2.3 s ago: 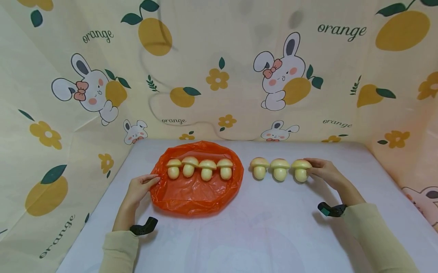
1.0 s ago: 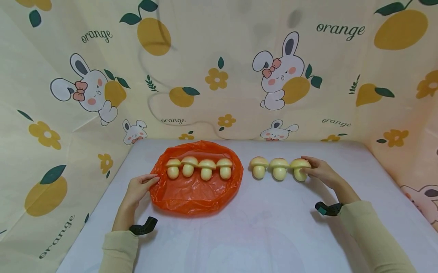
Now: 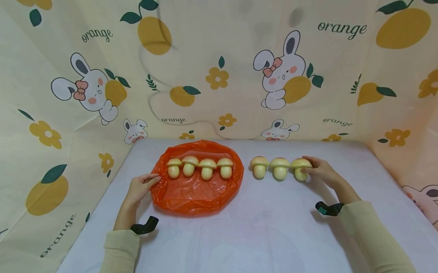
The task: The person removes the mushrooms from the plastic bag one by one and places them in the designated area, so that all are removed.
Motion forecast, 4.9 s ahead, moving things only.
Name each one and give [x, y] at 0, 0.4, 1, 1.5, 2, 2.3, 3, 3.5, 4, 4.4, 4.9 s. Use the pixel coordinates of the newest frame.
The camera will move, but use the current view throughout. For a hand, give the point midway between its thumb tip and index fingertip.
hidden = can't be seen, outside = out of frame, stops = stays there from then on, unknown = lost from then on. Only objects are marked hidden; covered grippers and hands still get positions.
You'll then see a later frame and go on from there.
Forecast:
right hand: [305, 163] [309, 160] [314, 153] [309, 151] [301, 151] [297, 152] [289, 155] [282, 159] [271, 164] [261, 167] [251, 170]

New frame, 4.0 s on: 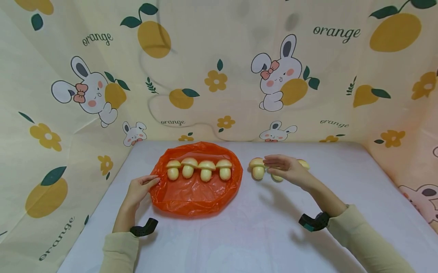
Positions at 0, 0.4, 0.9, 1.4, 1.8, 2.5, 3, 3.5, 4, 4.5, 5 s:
pale yellow toy mushroom: [224, 169] [224, 169] [224, 169] [224, 169] [224, 169] [224, 169] [218, 166] [220, 176] [214, 185] [212, 185] [205, 189]
right hand: [270, 165] [260, 168] [249, 171] [239, 175] [229, 176] [214, 173] [215, 170] [218, 175] [217, 178] [214, 178] [210, 182]

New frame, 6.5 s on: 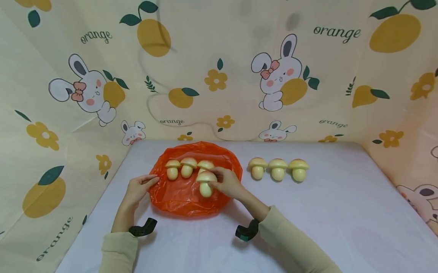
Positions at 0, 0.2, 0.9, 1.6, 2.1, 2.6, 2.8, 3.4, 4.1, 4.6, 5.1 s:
pale yellow toy mushroom: [206, 183] [209, 181] [233, 180] [256, 188] [259, 190] [260, 188] [260, 188] [260, 187] [249, 189] [260, 186] [261, 185]
right hand: [212, 177] [217, 175] [241, 174] [265, 183] [268, 184] [267, 182] [266, 183] [267, 182] [256, 189] [267, 187] [269, 186]

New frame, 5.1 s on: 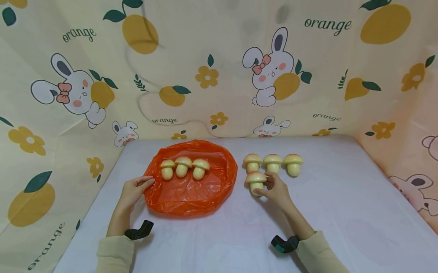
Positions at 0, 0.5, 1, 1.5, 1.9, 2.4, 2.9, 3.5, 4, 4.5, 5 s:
right hand: [264, 183] [264, 183] [265, 183] [265, 183] [267, 175] [257, 165] [235, 167] [218, 165] [209, 164] [203, 162] [203, 162]

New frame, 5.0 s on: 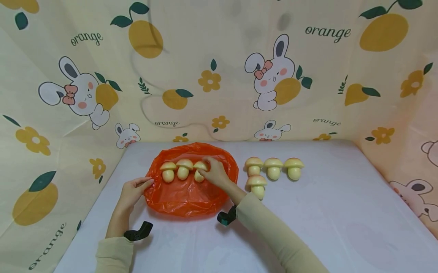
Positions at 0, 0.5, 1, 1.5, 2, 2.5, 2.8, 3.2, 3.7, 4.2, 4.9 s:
pale yellow toy mushroom: [200, 171] [200, 173] [199, 173] [199, 174] [198, 173] [197, 174] [196, 175] [199, 176] [205, 177] [212, 180] [221, 186]
right hand: [204, 164] [204, 168] [206, 169] [206, 169] [205, 168] [205, 168] [204, 169] [206, 170] [212, 170] [220, 173] [229, 180]

